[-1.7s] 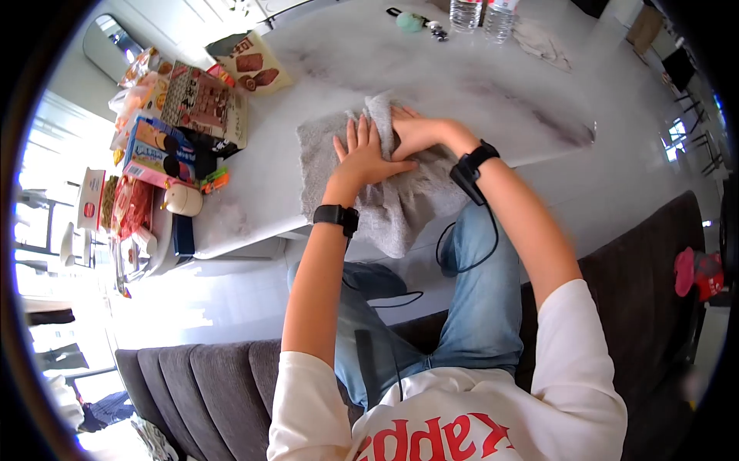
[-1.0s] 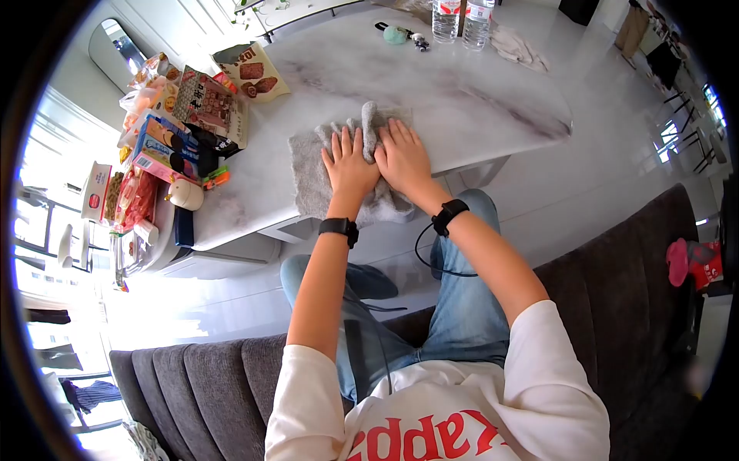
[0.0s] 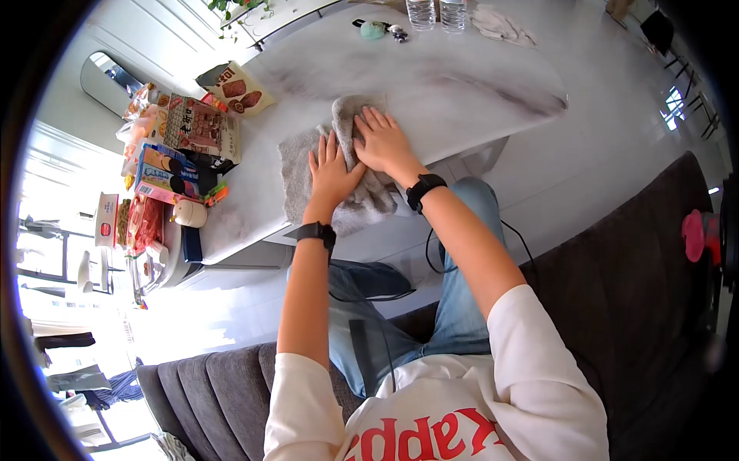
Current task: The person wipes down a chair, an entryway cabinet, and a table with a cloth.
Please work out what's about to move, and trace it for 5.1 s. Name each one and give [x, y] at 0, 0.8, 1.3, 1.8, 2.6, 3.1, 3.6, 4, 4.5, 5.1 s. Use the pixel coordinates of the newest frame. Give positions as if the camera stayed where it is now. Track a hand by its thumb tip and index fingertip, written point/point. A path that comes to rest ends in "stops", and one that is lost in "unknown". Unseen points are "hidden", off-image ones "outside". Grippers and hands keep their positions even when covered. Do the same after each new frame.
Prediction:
gray cleaning cloth: [342, 168] [364, 156] [367, 154] [358, 150] [349, 146] [348, 159] [353, 152] [362, 150] [346, 172] [332, 186]
left hand: [365, 162]/[342, 137] [323, 171]/[312, 152] [321, 167]/[313, 149] [315, 169]/[312, 154] [313, 171]/[313, 158] [312, 172]/[313, 161] stops
right hand: [356, 140]/[361, 114] [396, 110]/[405, 86] [389, 102]/[399, 81] unknown

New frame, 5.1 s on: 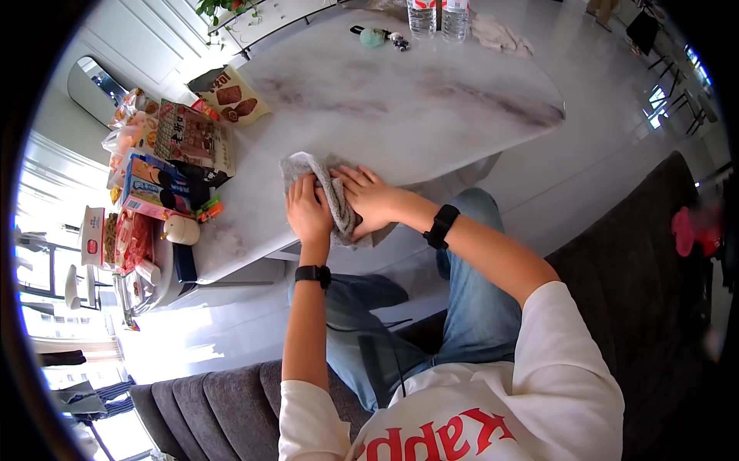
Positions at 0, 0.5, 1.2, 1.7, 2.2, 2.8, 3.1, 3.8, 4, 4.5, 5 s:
gray cleaning cloth: [338, 201] [334, 199] [356, 213] [360, 195] [359, 183] [353, 179] [352, 177] [349, 176] [344, 175] [341, 173] [335, 187]
left hand: [316, 188]/[315, 178] [311, 187]/[303, 171] [346, 212]/[334, 190] [353, 172]/[341, 157] [340, 156]/[332, 139] [333, 144]/[330, 134] [331, 144]/[328, 133] [324, 134]/[322, 123] [321, 129]/[319, 118] [319, 139]/[310, 126] [322, 168]/[303, 153]
right hand: [352, 239]/[339, 183] [333, 229]/[328, 170] [379, 214]/[355, 184] [360, 182]/[355, 147] [345, 153]/[343, 126] unknown

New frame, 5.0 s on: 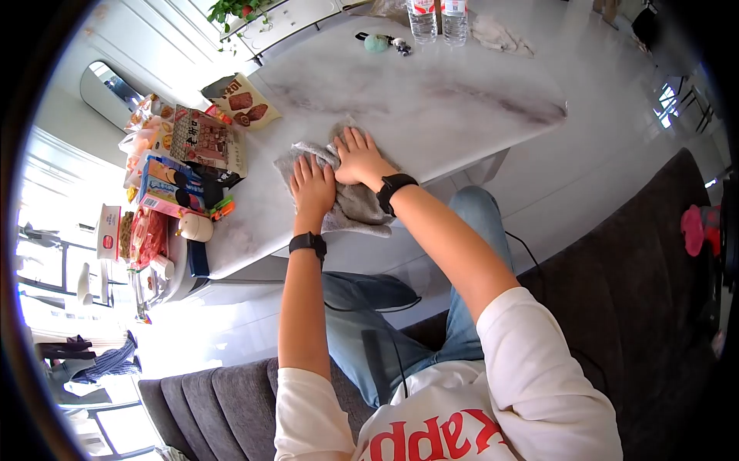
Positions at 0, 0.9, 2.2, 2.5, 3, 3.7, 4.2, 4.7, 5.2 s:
gray cleaning cloth: [341, 187] [352, 189] [346, 178] [346, 178] [364, 162] [365, 181] [355, 189] [347, 182] [354, 178]
left hand: [329, 169]/[310, 155] [330, 172]/[318, 151] [324, 163]/[303, 145] [327, 173]/[310, 153] [341, 176]/[326, 154] [339, 182]/[331, 154] [343, 180]/[325, 155] [325, 179]/[311, 158] [323, 175]/[310, 157]
right hand: [330, 166]/[337, 137] [323, 163]/[333, 138] [306, 143]/[313, 120] [309, 137]/[313, 117] [350, 120]/[353, 101] [367, 159]/[376, 132] [348, 174]/[345, 146] [319, 152]/[316, 130] [324, 141]/[322, 121]

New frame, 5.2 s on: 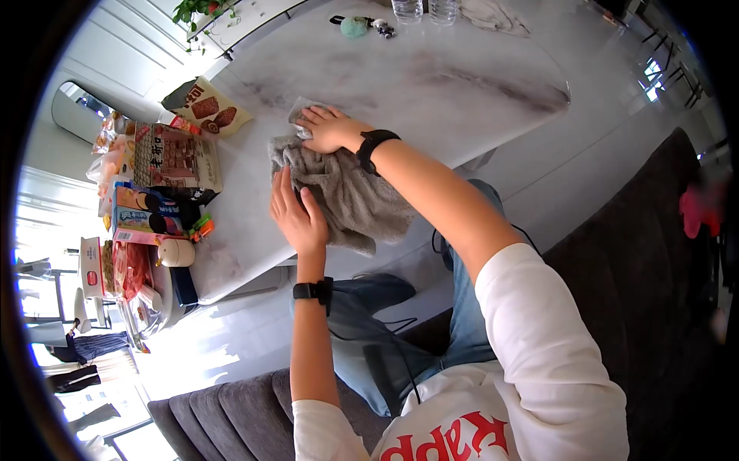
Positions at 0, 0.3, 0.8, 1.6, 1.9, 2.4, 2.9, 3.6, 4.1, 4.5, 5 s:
gray cleaning cloth: [341, 184] [360, 172] [365, 185] [343, 199] [343, 195] [339, 200] [341, 209] [326, 188] [316, 177] [307, 167] [307, 168]
left hand: [306, 189]/[288, 168] [332, 190]/[308, 165] [346, 201]/[324, 168] [318, 197]/[305, 181] [315, 196]/[295, 180] [325, 213]/[299, 195] [323, 208]/[296, 194] [302, 169]/[297, 153] [289, 145]/[286, 132] [284, 129]/[279, 120] [290, 123]/[271, 123]
right hand: [303, 143]/[298, 120] [341, 129]/[339, 103] [373, 158]/[373, 126] [321, 190]/[325, 152] [308, 172]/[307, 140] [320, 186]/[321, 154] [327, 195]/[331, 162] [304, 146]/[316, 115] [292, 122]/[305, 94] unknown

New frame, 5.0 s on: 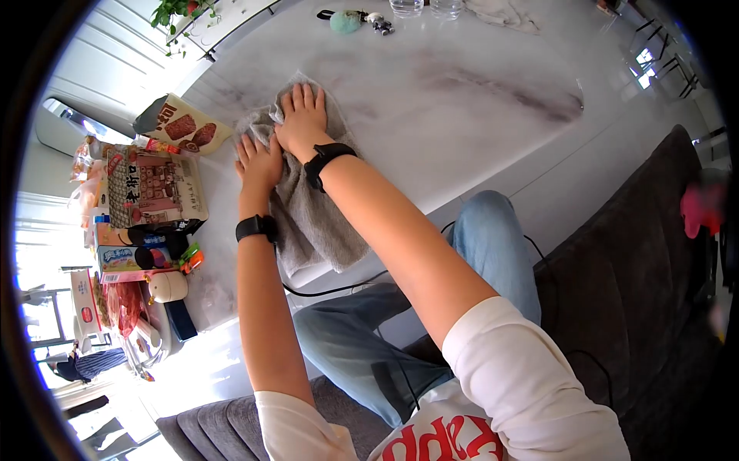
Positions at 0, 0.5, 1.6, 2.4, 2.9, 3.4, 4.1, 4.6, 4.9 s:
gray cleaning cloth: [300, 187] hidden [360, 208] [500, 137] [505, 130] [502, 120] [505, 112] [490, 127] [423, 167]

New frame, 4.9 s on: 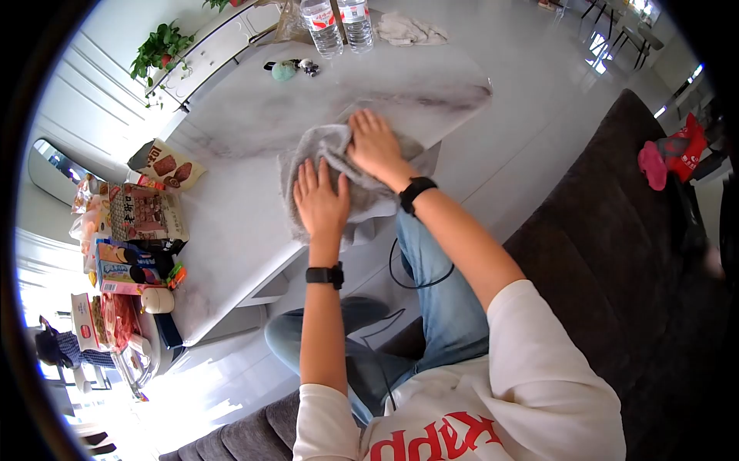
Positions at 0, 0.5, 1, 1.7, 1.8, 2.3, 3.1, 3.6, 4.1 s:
gray cleaning cloth: [344, 173] [269, 248] [243, 285] [346, 191] [361, 172] [401, 132] [427, 110] [393, 136] [222, 297]
left hand: [342, 176]/[320, 159] [256, 250]/[235, 236] [231, 295]/[211, 286] [338, 232]/[314, 192] [356, 214]/[335, 174] [410, 163]/[392, 124] [460, 127]/[443, 90] [409, 166]/[398, 130] [235, 318]/[207, 297]
right hand: [348, 144]/[355, 115] [274, 235]/[276, 204] [259, 279]/[250, 252] [386, 153]/[406, 131] [406, 137]/[428, 118] [455, 95]/[471, 84] [480, 71]/[484, 69] [413, 115]/[416, 101] [232, 299]/[221, 269]

